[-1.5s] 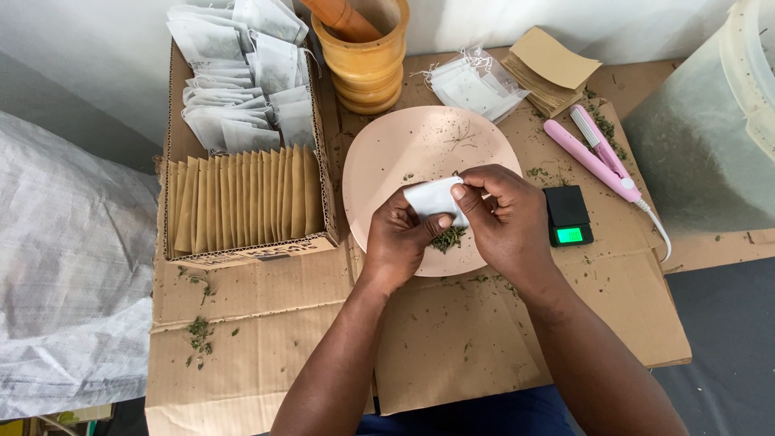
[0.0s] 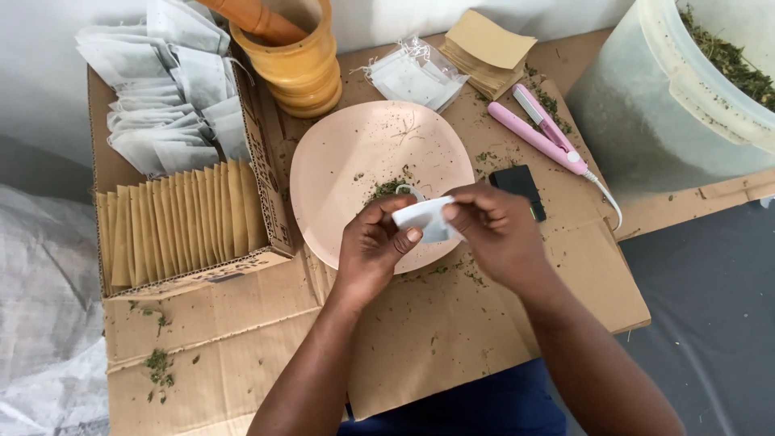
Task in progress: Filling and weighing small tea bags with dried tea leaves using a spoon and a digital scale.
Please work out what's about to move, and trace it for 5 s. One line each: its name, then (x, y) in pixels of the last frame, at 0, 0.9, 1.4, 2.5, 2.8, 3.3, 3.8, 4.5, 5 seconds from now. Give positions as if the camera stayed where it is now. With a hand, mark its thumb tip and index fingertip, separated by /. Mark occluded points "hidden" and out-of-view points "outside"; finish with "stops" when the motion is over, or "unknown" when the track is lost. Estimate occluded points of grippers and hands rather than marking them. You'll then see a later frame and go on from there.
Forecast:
white drawstring tea bag: (425, 218) (392, 209) (392, 209) (393, 210) (394, 210) (394, 210) (393, 209) (403, 216) (400, 216)
left hand: (419, 230)/(411, 200) (383, 206)/(383, 200) (383, 207)/(383, 201) (386, 207)/(385, 200) (386, 207)/(385, 201) (385, 208)/(385, 201) (385, 208)/(385, 201) (395, 213)/(396, 207) (399, 211)/(399, 205)
right hand: (444, 207)/(443, 205) (553, 193)/(528, 187) (555, 187)/(527, 186) (559, 186)/(530, 187) (593, 185)/(548, 199) (584, 185)/(545, 204) (570, 183)/(543, 204) (539, 191)/(531, 185) (425, 217)/(422, 205)

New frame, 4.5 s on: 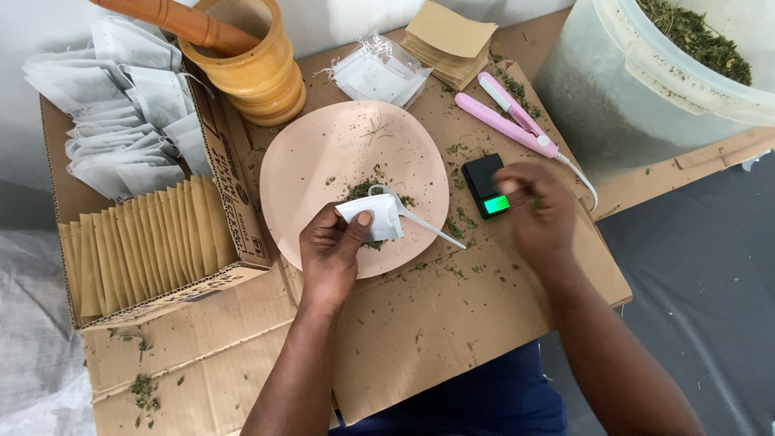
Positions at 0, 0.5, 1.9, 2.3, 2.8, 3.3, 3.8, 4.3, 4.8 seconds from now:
white drawstring tea bag: (373, 217) (368, 218) (488, 170) (384, 227) (366, 219) stops
left hand: (364, 214)/(365, 209) (366, 213)/(366, 207) (358, 217)/(352, 191) (382, 229)/(382, 212) (365, 217)/(363, 212) stops
right hand: (506, 180)/(498, 175) (391, 217)/(388, 205) (506, 161)/(505, 161) (407, 217)/(407, 215) (523, 178)/(500, 175) (519, 177)/(492, 178) (521, 173)/(491, 177) (521, 173)/(491, 177) (558, 176)/(518, 188)

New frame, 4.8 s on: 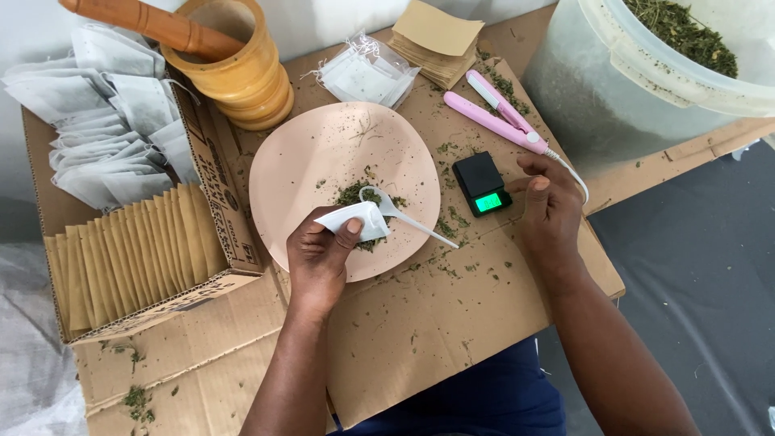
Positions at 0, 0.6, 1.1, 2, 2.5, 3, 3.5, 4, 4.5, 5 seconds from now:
right hand: (548, 173)/(509, 185) (539, 172)/(505, 189) (529, 170)/(504, 193) (552, 172)/(512, 182) (549, 170)/(509, 185) (510, 179)/(481, 170) (508, 175)/(478, 171) (508, 174)/(478, 172) (526, 177)/(490, 168) (545, 171)/(505, 190)

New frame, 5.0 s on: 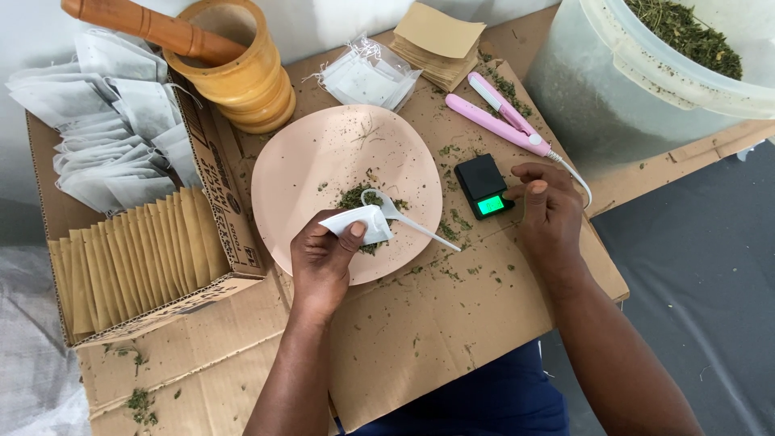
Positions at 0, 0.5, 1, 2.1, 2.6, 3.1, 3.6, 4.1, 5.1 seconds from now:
white drawstring tea bag: (360, 223) (360, 223) (358, 223) (364, 229) (366, 228) (488, 151) (483, 161) (482, 166) (480, 169)
left hand: (360, 222)/(360, 216) (360, 223)/(359, 216) (358, 223)/(357, 216) (368, 229)/(368, 232) (369, 229)/(367, 231) (358, 228)/(363, 220) stops
right hand: (547, 174)/(507, 194) (536, 176)/(503, 194) (555, 172)/(512, 188) (399, 228)/(401, 195) (383, 229)/(379, 216) (498, 157)/(501, 140) (490, 166)/(495, 146) (495, 170)/(500, 150) (531, 151)/(521, 150)

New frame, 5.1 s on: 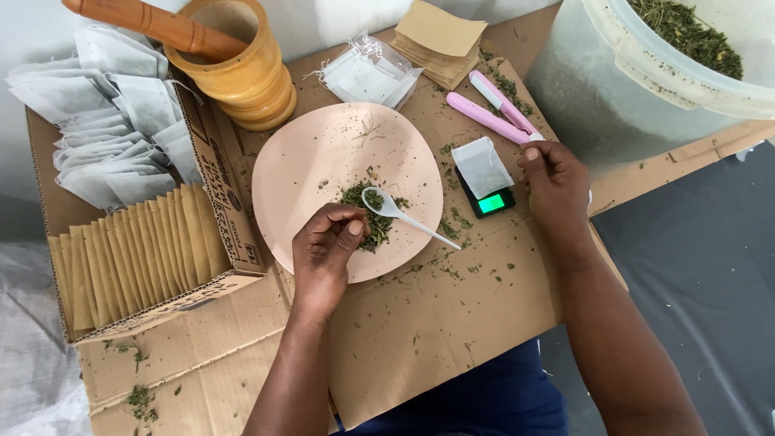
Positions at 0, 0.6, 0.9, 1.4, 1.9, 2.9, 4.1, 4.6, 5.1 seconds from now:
white drawstring tea bag: (481, 167) (481, 167) (481, 167) (481, 167) (481, 167) (481, 167) (479, 168) (479, 168) (459, 166)
left hand: (358, 222)/(361, 215) (356, 221)/(360, 215) (357, 221)/(360, 215) (357, 222)/(361, 215) (358, 221)/(361, 215) (357, 222)/(362, 214) (357, 222)/(360, 214) (357, 222)/(360, 213) (355, 223)/(352, 203)
right hand: (533, 149)/(522, 148) (540, 147)/(524, 151) (538, 147)/(523, 151) (539, 147)/(523, 152) (537, 147)/(521, 152) (539, 146)/(523, 151) (514, 144)/(490, 146) (517, 138)/(485, 146) (535, 162)/(494, 191)

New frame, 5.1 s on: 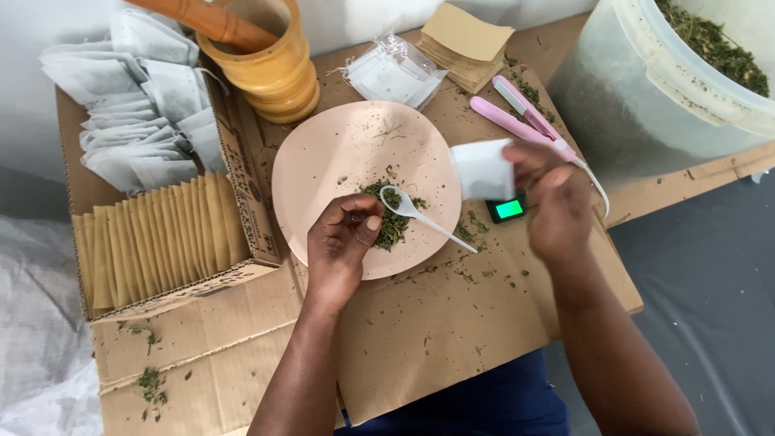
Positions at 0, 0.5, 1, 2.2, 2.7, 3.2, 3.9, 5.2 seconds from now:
white drawstring tea bag: (483, 170) (357, 208) (330, 202) (357, 207) (353, 205) (352, 208) (362, 199) (373, 188)
white plastic spoon: (425, 219) (425, 219) (424, 219) (425, 129) (423, 148) (419, 165) stops
left hand: (377, 220)/(374, 201) (352, 208)/(345, 199) (318, 195)/(323, 195) (332, 203)/(338, 206) (328, 198)/(337, 204) (330, 198)/(338, 206) (341, 203)/(332, 177) (354, 208)/(339, 181)
right hand: (564, 170)/(518, 197) (413, 229)/(380, 187) (442, 239)/(444, 223) (471, 137)/(484, 133) (487, 135)/(469, 134) (488, 150)/(467, 155) (461, 156)/(441, 163) (464, 138)/(444, 150)

